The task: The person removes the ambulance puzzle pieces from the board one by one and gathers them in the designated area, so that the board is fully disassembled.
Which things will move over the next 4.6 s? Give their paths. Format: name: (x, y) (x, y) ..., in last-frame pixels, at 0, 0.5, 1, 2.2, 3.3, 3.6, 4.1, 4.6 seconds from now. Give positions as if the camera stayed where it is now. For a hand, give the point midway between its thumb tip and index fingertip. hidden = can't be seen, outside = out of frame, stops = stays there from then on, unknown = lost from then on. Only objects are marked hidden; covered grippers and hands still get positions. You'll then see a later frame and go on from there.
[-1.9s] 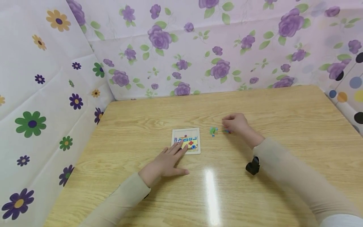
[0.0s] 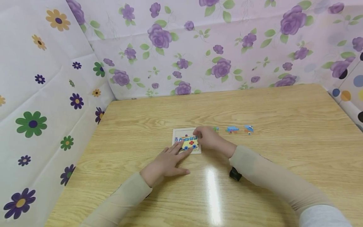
puzzle piece with red cross and windows: (192, 141) (193, 140) (193, 141) (194, 139) (221, 138) (231, 137) (243, 138) (250, 140)
right hand: (194, 137) (194, 133) (194, 134) (197, 133) (223, 132) (232, 131) (244, 132) (250, 134)

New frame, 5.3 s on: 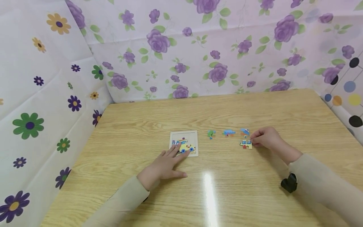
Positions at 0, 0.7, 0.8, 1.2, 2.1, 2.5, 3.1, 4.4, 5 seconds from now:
right hand: (246, 139) (247, 140) (247, 140) (245, 137) (217, 132) (203, 133) (187, 135) (182, 137) (180, 135)

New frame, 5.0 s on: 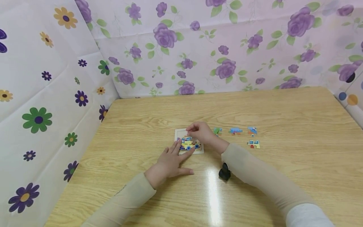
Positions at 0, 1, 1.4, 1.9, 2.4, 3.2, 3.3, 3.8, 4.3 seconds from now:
yellow puzzle piece with window and red siren: (188, 140) (194, 137) (204, 136) (216, 136) (227, 138) (238, 143) stops
right hand: (185, 132) (192, 129) (201, 127) (213, 127) (225, 129) (233, 135) stops

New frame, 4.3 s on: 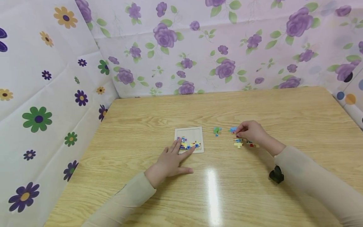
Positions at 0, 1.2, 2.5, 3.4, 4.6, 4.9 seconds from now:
right hand: (234, 134) (216, 128) (187, 133) (182, 135) (181, 133) (183, 131)

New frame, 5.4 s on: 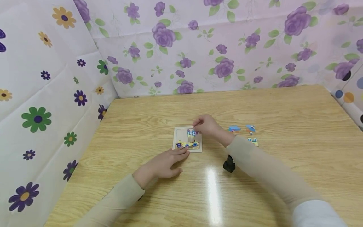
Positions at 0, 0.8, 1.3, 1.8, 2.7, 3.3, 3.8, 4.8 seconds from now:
puzzle piece with blue cartoon eyes: (192, 133) (208, 135) (215, 138) (221, 141) stops
right hand: (191, 127) (206, 128) (214, 133) (219, 135) (218, 133) (205, 135) (197, 139) (194, 139)

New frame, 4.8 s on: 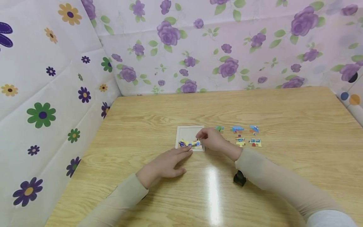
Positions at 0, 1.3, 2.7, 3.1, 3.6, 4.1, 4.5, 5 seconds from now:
corner puzzle piece with blue wheel: (197, 144) (201, 143) (241, 155) (253, 158) (261, 159) stops
right hand: (197, 139) (199, 137) (237, 147) (248, 150) (255, 152) (255, 152) (253, 149) (242, 145)

